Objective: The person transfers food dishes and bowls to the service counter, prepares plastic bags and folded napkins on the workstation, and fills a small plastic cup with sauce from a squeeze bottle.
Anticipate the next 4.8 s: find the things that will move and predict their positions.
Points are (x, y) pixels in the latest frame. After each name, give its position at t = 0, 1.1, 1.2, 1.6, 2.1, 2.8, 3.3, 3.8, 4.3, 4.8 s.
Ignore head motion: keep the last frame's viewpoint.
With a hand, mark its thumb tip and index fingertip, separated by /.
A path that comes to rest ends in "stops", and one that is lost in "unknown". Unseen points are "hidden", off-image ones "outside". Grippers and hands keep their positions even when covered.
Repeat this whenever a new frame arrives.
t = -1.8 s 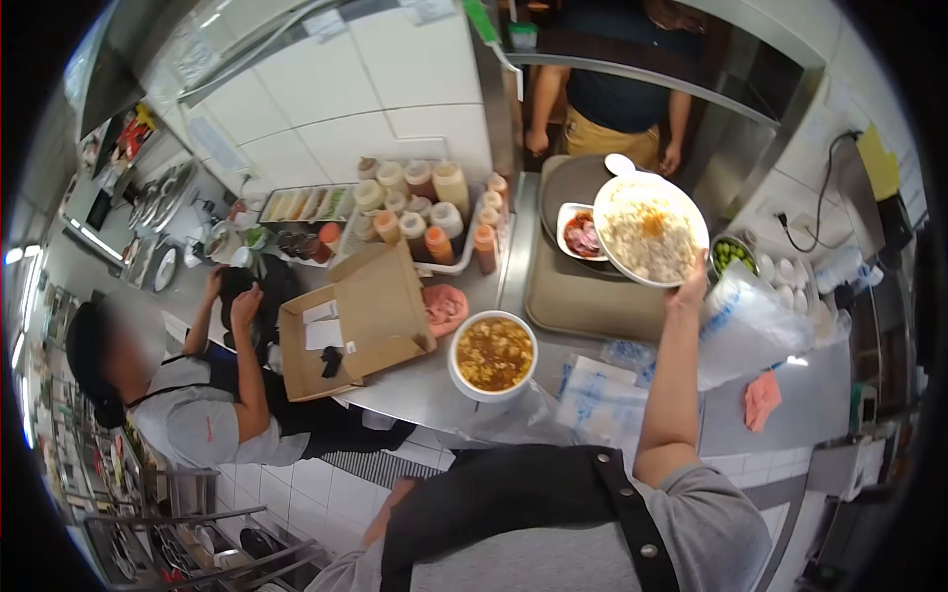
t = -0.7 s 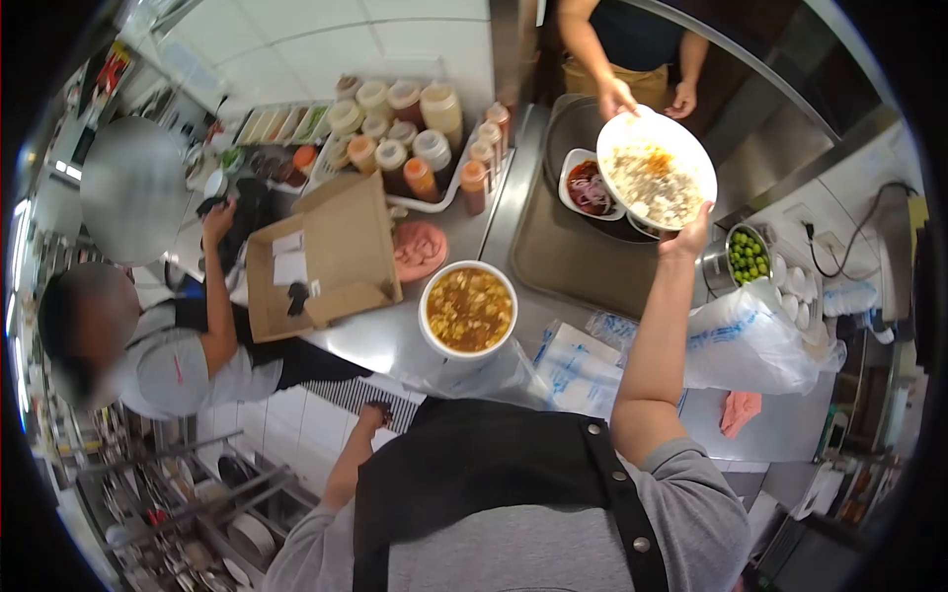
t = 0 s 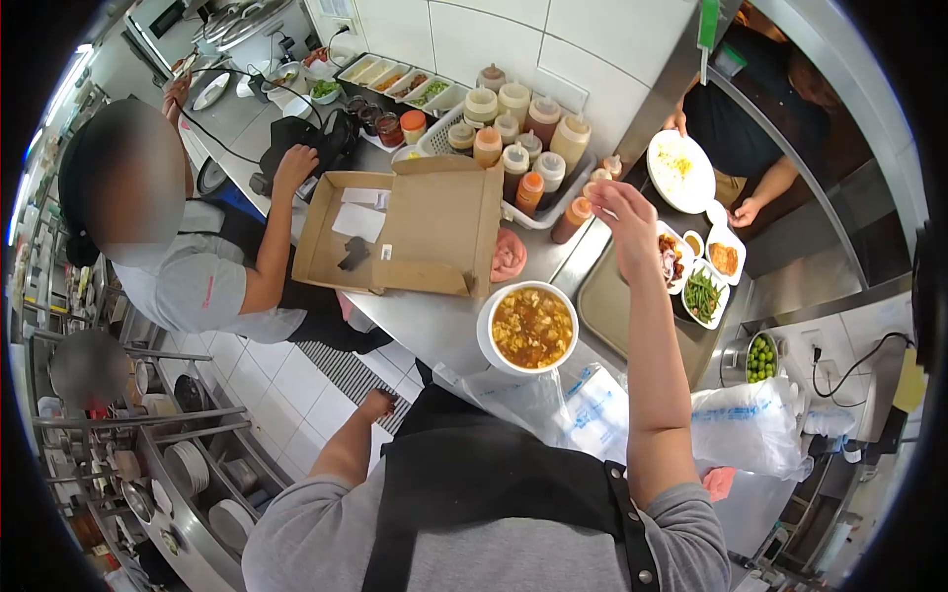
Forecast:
small metal spoon: hidden hidden hidden (444, 99) (450, 105) (513, 98) (556, 311) (490, 124) hidden hidden
left hand: (397, 397)/(395, 403) (320, 382)/(323, 377) (324, 366)/(329, 358) (329, 339)/(331, 338) (320, 370)/(320, 369) (331, 361)/(334, 361) (369, 344)/(371, 345) (343, 361)/(346, 363) (327, 390)/(330, 394) (335, 339)/(335, 346)
right hand: (611, 189)/(600, 183) (407, 82)/(408, 83) (420, 70)/(420, 71) (452, 73)/(454, 74) (462, 88)/(465, 87) (555, 80)/(552, 88) (583, 305)/(585, 310) (520, 118)/(523, 121) (425, 88)/(428, 82) (514, 156)/(517, 138)

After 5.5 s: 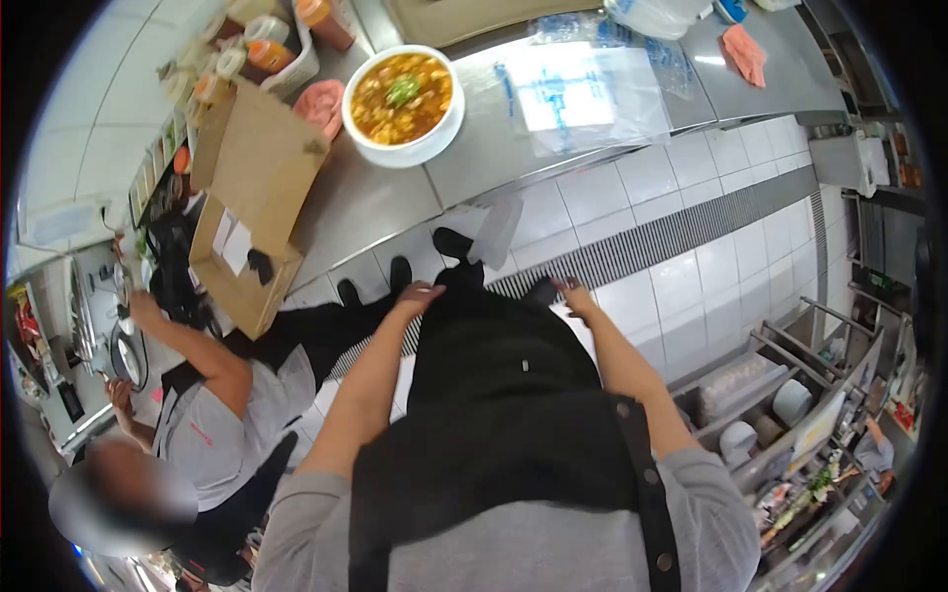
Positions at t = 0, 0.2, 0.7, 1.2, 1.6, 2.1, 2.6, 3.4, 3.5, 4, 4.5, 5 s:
clear plastic bag: (492, 229) (492, 229) (492, 229) (492, 229) (492, 229) (492, 229) (492, 229) (500, 299) (513, 306) (538, 294) (629, 133) (636, 65)
pink cleaning cloth: (744, 55) (744, 55) (744, 55) (744, 55) (744, 55) (744, 55) (744, 55) (744, 55) (744, 55) (744, 55) (745, 41) (729, 36)
left hand: (442, 291)/(430, 290) (505, 272)/(489, 259) (506, 238)/(497, 227) (507, 262)/(508, 265) (467, 307)/(459, 307) (479, 349)/(478, 352) (464, 284)/(454, 281) (489, 316)/(488, 319) (513, 325)/(510, 326) (518, 303)/(526, 285) (582, 75)/(593, 63) (615, 9)/outside
right hand: (552, 281)/(567, 278) (520, 295)/(530, 283) (575, 329)/(577, 329) (583, 330)/(584, 334) (571, 318)/(570, 323) (556, 351)/(581, 320) (542, 364)/(565, 331) (530, 366)/(557, 342) (534, 361)/(561, 338) (595, 268)/(595, 264) (730, 35)/(741, 19) (725, 39)/(731, 43)

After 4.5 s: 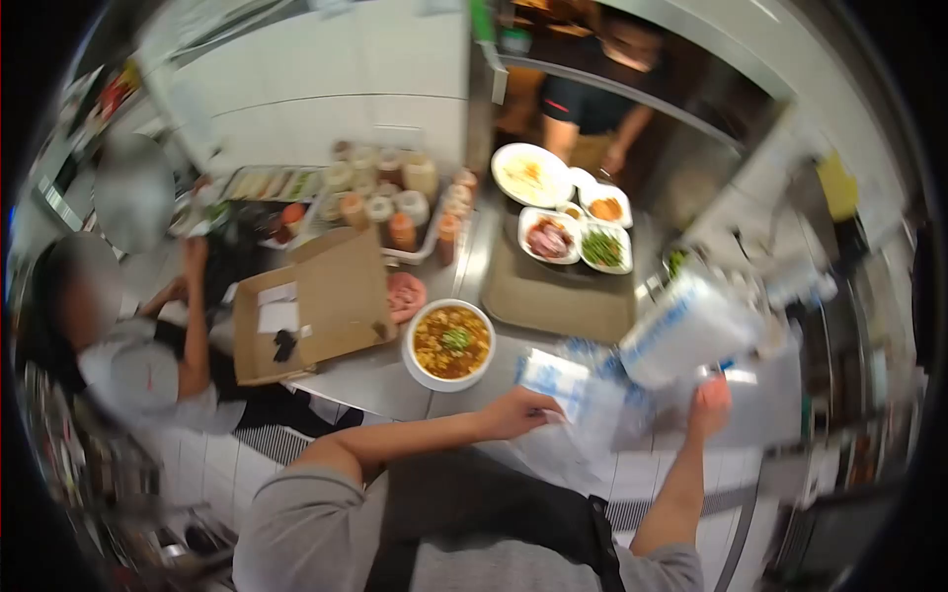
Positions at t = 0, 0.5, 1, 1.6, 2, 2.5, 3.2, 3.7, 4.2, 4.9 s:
white bowl of soup on a saucer: (450, 343) (450, 343) (450, 343) (450, 343) (450, 343) (451, 343) (481, 348) stops
clear plastic bag: (566, 451) (606, 409) (568, 405) (357, 388) (355, 429) (392, 413) (404, 404) (405, 397) stops
left hand: (553, 417)/(564, 413) (597, 390)/(609, 373) (559, 358)/(567, 363) (222, 318)/(227, 317) (379, 413)/(373, 399) (407, 358)/(410, 362) (435, 342)/(443, 353) (431, 329)/(435, 349) stops
right hand: (701, 390)/(718, 379) (698, 390)/(702, 393) (614, 413)/(632, 412) (514, 402)/(522, 384) (500, 336)/(511, 336) (495, 326)/(483, 322) (528, 343)/(517, 338) (529, 349)/(521, 347) (527, 356)/(524, 352) (526, 361)/(523, 350)

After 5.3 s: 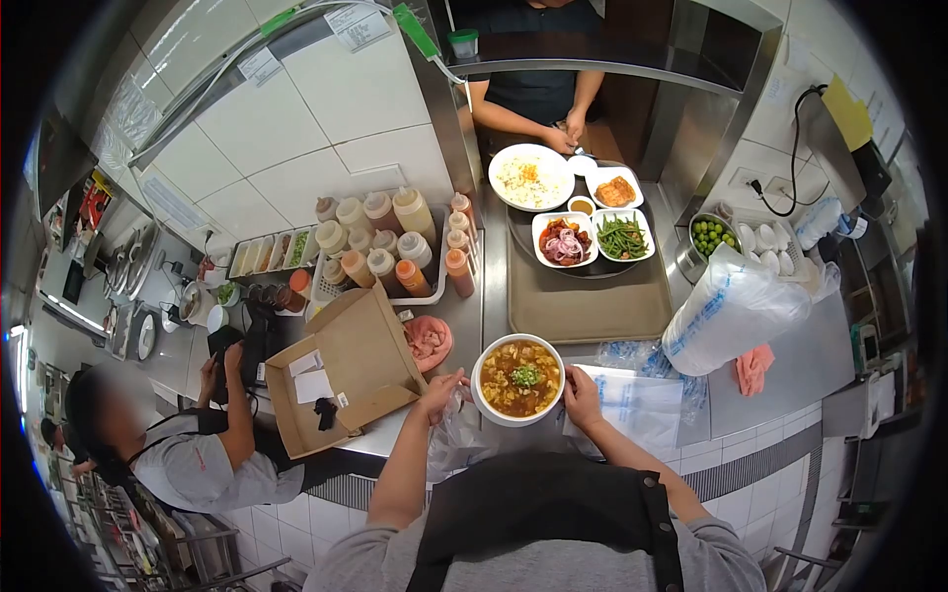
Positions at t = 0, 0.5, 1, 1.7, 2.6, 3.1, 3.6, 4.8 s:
clear plastic bag: (455, 434) (457, 433) (456, 434) (455, 443) (422, 470) (448, 496) (475, 475) (707, 449)
paper order ticket: (358, 24) (358, 24) (358, 24) (358, 24) (358, 24) (372, 43) (540, 329) (739, 305)
left hand: (462, 368)/(471, 383) (461, 369)/(471, 384) (462, 369)/(470, 384) (489, 402)/(472, 405) (476, 432)/(468, 429) (468, 456)/(465, 454) (513, 429)/(521, 420) (708, 412)/(706, 413)
right hand: (566, 381)/(562, 370) (568, 377)/(563, 366) (551, 365)/(538, 364) (561, 466)/(579, 363) (315, 392)/(219, 259) (381, 89)/(360, 65) (592, 318)/(580, 314) (734, 314)/(741, 301)

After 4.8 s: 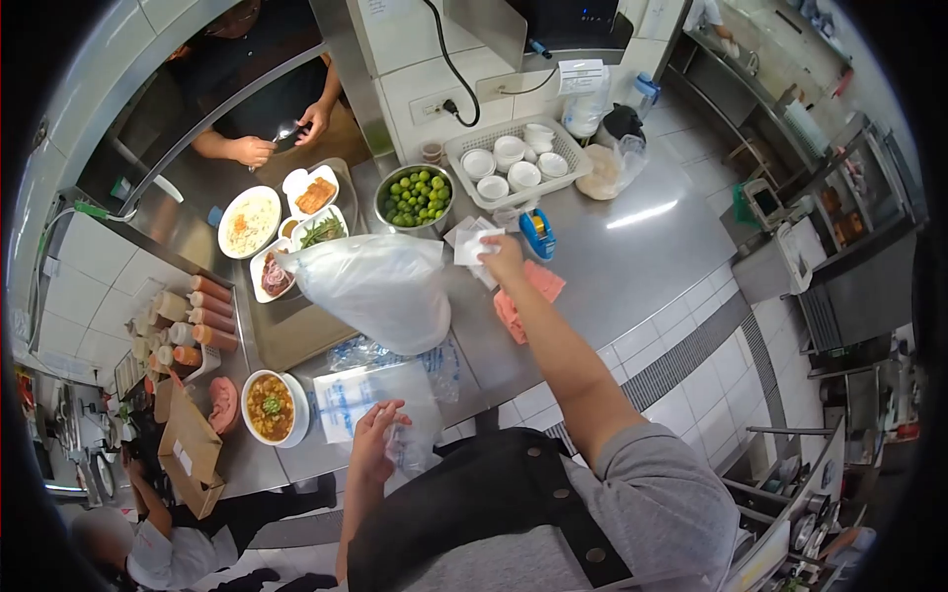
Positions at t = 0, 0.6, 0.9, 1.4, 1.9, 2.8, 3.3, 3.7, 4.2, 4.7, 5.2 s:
clear plastic bag: (412, 444) (413, 437) (421, 432) (416, 433) (444, 430) (603, 301) (570, 329) (469, 406) (452, 389) (552, 348) (470, 465)
pink cleaning cloth: (530, 296) (479, 319) (469, 295) (531, 275) (586, 258) (661, 186) (673, 164) (622, 211) (634, 207) hidden hidden
large plastic bag of napkins: (373, 289) (373, 289) (373, 289) (373, 289) (373, 289) (373, 289) (373, 289) (373, 289) (422, 286) (629, 205) (611, 185)
left hand: (391, 406)/(401, 404) (397, 386)/(408, 384) (405, 389)/(413, 388) (397, 390)/(406, 388) (450, 391)/(455, 390) (601, 268)/(599, 271) (556, 292)/(553, 298) (385, 367)/(385, 371) (397, 314)/(397, 309) (591, 287)/(574, 276) (468, 422)/(468, 424)
right hand: (476, 258)/(484, 239) (477, 352)/(470, 324) (466, 320)/(452, 295) (697, 293)/(698, 296) (568, 263)/(579, 243) (650, 191)/(654, 178) (662, 156)/(663, 148) (620, 204)/(627, 189) (475, 346)/(472, 261) (615, 266)/(623, 242) (596, 271)/(616, 250)

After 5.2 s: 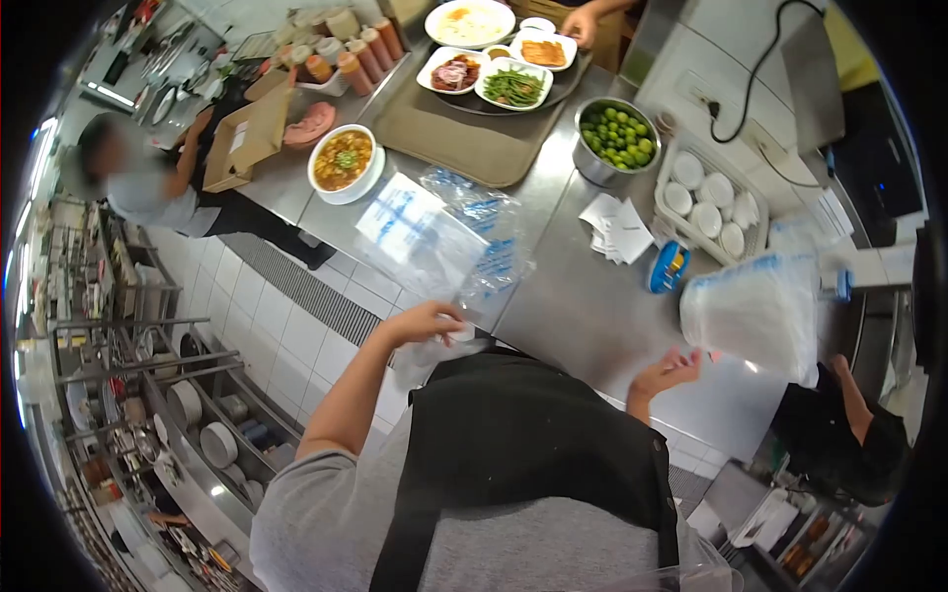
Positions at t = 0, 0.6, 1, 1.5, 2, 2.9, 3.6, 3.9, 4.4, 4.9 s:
white bowl of soup on a saucer: (345, 163) (345, 163) (345, 163) (345, 163) (345, 163) (343, 161) (360, 182) (368, 191) (373, 189) (403, 135)
clear plastic bag: (430, 355) (348, 300) (433, 310) (509, 323) (512, 299) (489, 275) (472, 261) (454, 252) stops
flat plastic pack of napkins: (421, 234) (420, 226) (546, 287) (629, 334) (639, 311) stops
left hand: (466, 327)/(464, 328) (396, 224)/(373, 209) (521, 311)/(509, 300) (590, 325)/(575, 317) (550, 275)/(553, 239) (344, 200)/(333, 202) (354, 220)/(349, 213) (360, 228)/(360, 224) (343, 192)/(356, 199) (366, 122)/(383, 137)
right hand: (672, 346)/(700, 352) (441, 237)/(473, 199) (572, 301)/(580, 279) (654, 340)/(686, 319) (526, 285)/(546, 254) (518, 247)/(529, 254) (435, 189)/(441, 201) (424, 176)/(423, 172) (414, 180)/(413, 177) (449, 145)/(454, 144)

